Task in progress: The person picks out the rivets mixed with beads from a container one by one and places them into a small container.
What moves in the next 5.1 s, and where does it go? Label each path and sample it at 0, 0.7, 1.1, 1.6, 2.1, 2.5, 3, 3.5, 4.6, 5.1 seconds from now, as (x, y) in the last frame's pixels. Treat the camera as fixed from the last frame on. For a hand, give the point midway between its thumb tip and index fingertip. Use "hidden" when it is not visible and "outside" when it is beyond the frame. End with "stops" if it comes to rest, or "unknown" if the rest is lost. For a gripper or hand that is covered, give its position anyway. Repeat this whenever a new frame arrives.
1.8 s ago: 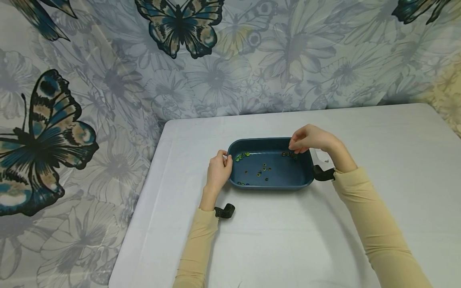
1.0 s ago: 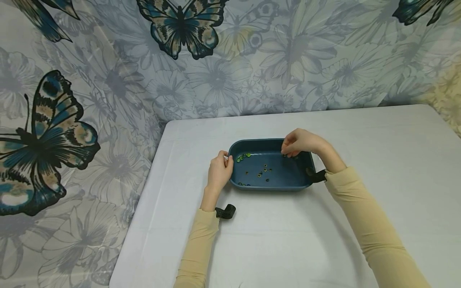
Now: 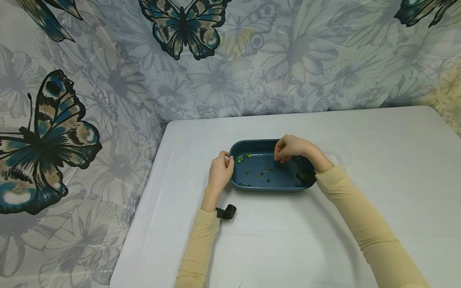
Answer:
right hand: (282, 158) (279, 162) (278, 165) (278, 169) (277, 170) (277, 170) (277, 171) (278, 171) (281, 165) (285, 161)

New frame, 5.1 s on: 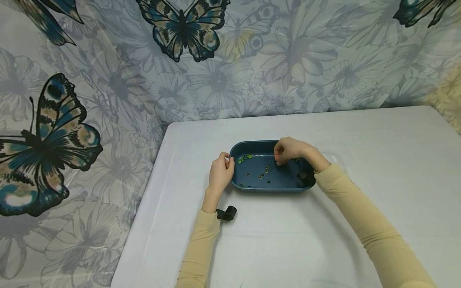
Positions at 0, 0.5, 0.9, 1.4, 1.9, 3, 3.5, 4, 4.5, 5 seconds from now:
small metal rivet: (277, 165) (281, 161) (286, 159) (295, 156) (303, 154) (320, 154) (323, 155) (327, 155) (329, 164) (329, 164)
right hand: (285, 162) (288, 158) (293, 156) (302, 154) (310, 152) (327, 152) (331, 153) (334, 153) (335, 153) (331, 150)

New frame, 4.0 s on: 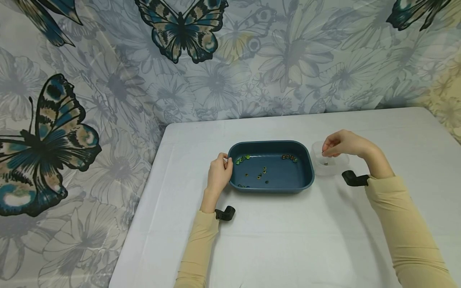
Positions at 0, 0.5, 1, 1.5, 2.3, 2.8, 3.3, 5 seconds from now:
right hand: (331, 153) (332, 153) (327, 150) (319, 147) (297, 150) (285, 158) (279, 161) (270, 166)

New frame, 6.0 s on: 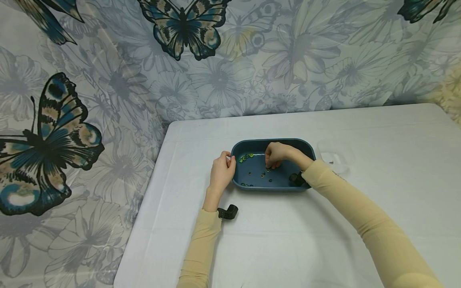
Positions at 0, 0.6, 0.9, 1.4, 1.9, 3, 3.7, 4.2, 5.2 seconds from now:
small metal rivet: (268, 167) (268, 166) (269, 165) (270, 164) (274, 161) (293, 152) (303, 149) (311, 149) (324, 149)
right hand: (274, 166) (274, 166) (275, 165) (276, 163) (281, 159) (300, 150) (310, 148) (319, 147) (333, 148)

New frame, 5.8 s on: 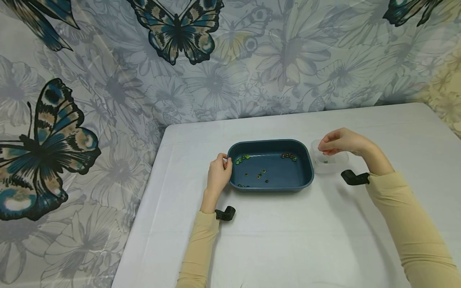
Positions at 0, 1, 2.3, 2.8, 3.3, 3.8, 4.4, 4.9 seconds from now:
small metal rivet: (319, 150) (320, 161) stops
right hand: (327, 149) (328, 146) (301, 144) (290, 149) (283, 153) (277, 156) (271, 160) (269, 163)

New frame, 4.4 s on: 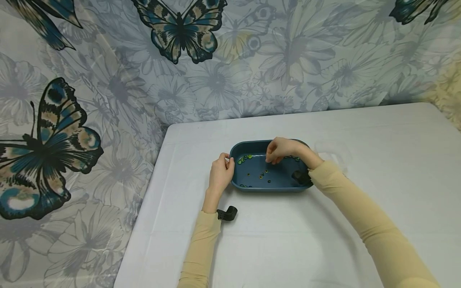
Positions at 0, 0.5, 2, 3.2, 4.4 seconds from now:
right hand: (274, 160) (272, 163) (272, 170) (272, 170) (276, 165)

